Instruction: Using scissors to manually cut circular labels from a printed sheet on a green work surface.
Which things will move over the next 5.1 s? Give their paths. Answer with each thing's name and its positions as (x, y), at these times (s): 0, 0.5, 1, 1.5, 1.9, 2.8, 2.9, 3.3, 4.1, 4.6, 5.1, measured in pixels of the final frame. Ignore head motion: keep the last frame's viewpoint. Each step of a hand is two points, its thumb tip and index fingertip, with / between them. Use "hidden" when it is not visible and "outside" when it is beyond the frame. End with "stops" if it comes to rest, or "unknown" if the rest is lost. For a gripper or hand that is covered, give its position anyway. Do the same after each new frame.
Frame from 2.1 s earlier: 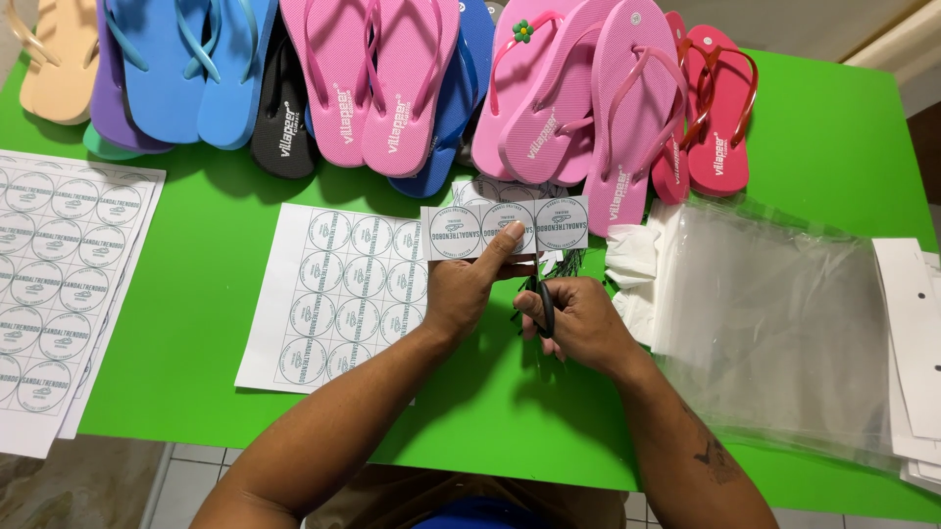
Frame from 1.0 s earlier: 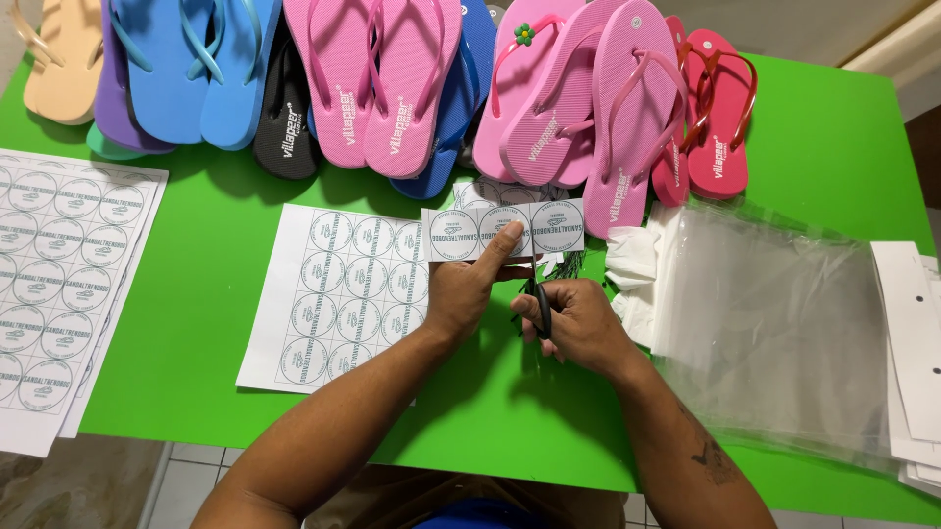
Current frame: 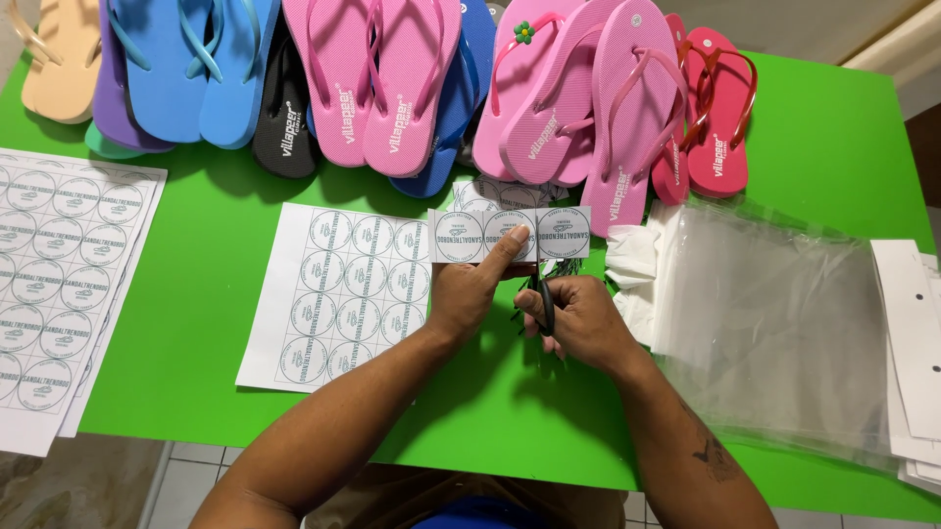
black-handled scissors: (541, 287) (542, 286) (540, 286) (544, 286) (544, 285) (543, 285) (543, 285) (530, 297) (626, 246) stops
paper strip of round labels: (509, 235) (509, 234) (508, 235) (513, 239) (513, 239) (512, 239) (512, 240) (487, 224) (451, 209) (449, 208) (433, 187)
left hand: (525, 238)/(513, 232) (520, 247)/(509, 236) (520, 248)/(508, 237) (530, 235)/(516, 221) (531, 237)/(519, 228) (540, 236)/(528, 230) (547, 235)/(534, 232) (523, 229)/(506, 214) (483, 212)/(475, 219) (477, 213)/(469, 215) (450, 192)/(457, 202)
right hand: (512, 289)/(530, 327) (511, 287)/(529, 330) (509, 289)/(529, 330) (515, 287)/(531, 324) (515, 287)/(531, 325) (511, 288)/(531, 330) (511, 288)/(532, 331) (500, 303)/(526, 339) (611, 240)/(577, 271) stops

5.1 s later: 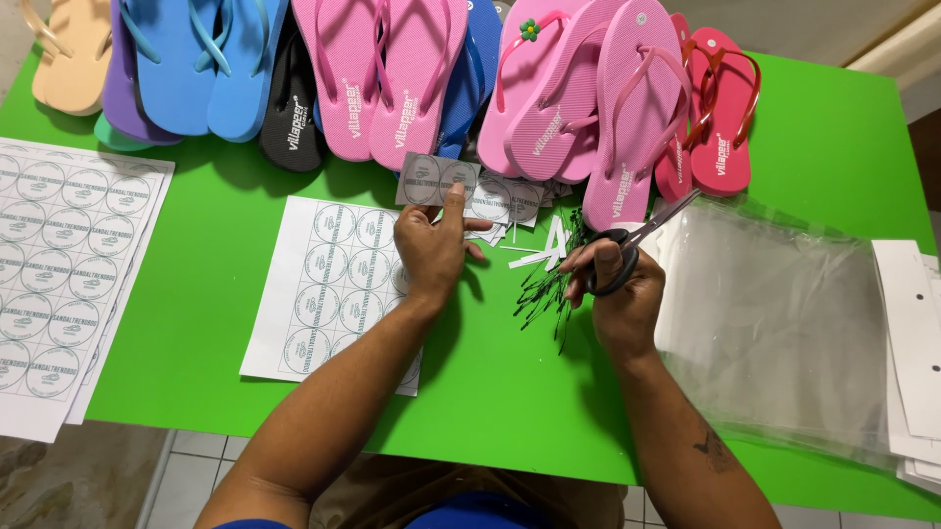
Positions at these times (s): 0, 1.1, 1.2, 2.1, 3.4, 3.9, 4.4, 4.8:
black-handled scissors: (628, 242) (661, 246) (670, 247) (658, 251) (543, 277) stops
paper strip of round labels: (438, 182) (557, 275) (553, 251) (536, 225) (472, 199) (489, 209) stops
left hand: (455, 187)/(462, 198) (547, 285)/(547, 297) (535, 253)/(538, 264) (554, 248)/(549, 249) (507, 206)/(504, 205) (522, 220)/(519, 217) stops
right hand: (607, 239)/(578, 269) (588, 233)/(624, 224) (603, 230)/(639, 222) (590, 236)/(627, 226) (534, 277)/(524, 314) (525, 282)/(520, 318) stops

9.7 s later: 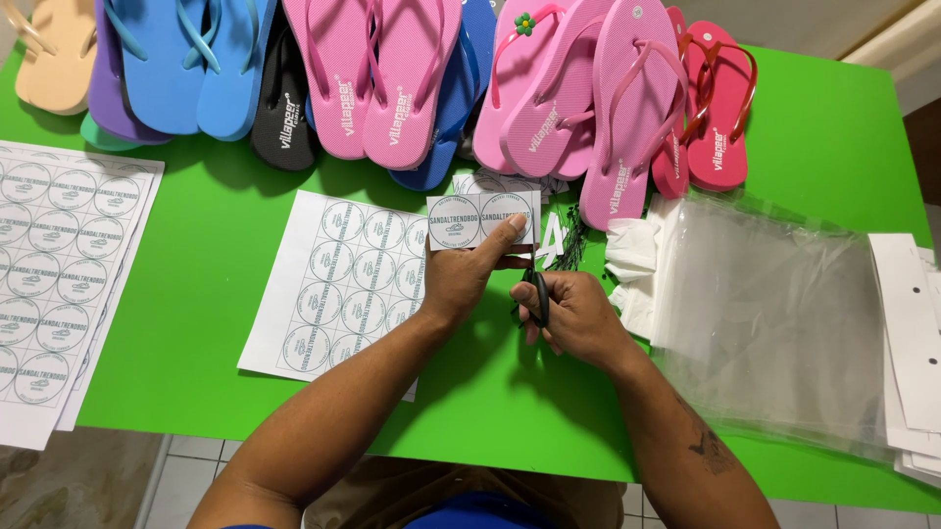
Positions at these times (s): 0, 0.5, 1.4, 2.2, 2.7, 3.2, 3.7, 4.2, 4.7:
black-handled scissors: (535, 276) (532, 278) (540, 277) (539, 277) (539, 277) (540, 277) (540, 276) (553, 260) (624, 241)
paper strip of round labels: (484, 220) (480, 223) (488, 233) (487, 233) (487, 233) (488, 234) (486, 233) (487, 232) (505, 237)
left hand: (524, 223)/(519, 218) (518, 227)/(509, 221) (519, 244)/(502, 229) (519, 244)/(501, 228) (517, 242)/(499, 226) (525, 237)/(508, 221) (526, 234)/(507, 216) (529, 229)/(513, 217) (542, 231)/(521, 248)
right hand: (513, 282)/(523, 318) (508, 286)/(521, 320) (517, 281)/(523, 314) (516, 280)/(524, 315) (515, 280)/(525, 316) (516, 279)/(524, 314) (514, 279)/(524, 314) (528, 255)/(531, 299) (578, 234)/(584, 236)

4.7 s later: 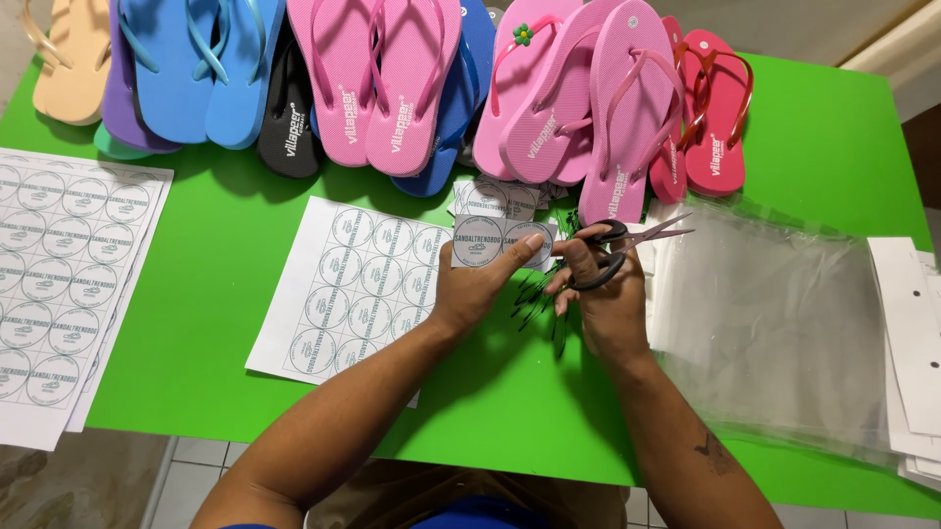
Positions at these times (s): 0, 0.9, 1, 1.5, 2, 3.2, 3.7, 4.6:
black-handled scissors: (620, 245) (647, 243) (650, 243) (588, 248) (576, 251) (523, 292) (529, 287) (532, 283)
paper strip of round labels: (503, 242) (541, 226) (544, 224) (518, 202) (517, 201) (516, 203) (523, 211) (530, 215)
left hand: (539, 236)/(519, 253) (530, 229)/(524, 236) (531, 229)/(523, 237) (505, 208)/(500, 220) (504, 208)/(498, 221) (506, 209)/(499, 221) (512, 218)/(505, 231) (517, 224)/(510, 237)
right hand: (575, 239)/(581, 241) (590, 234)/(629, 229) (594, 230)/(631, 227) (589, 247)/(540, 258) (566, 259)/(532, 267) (504, 298)/(511, 334) (512, 292)/(517, 329) (513, 286)/(514, 324)

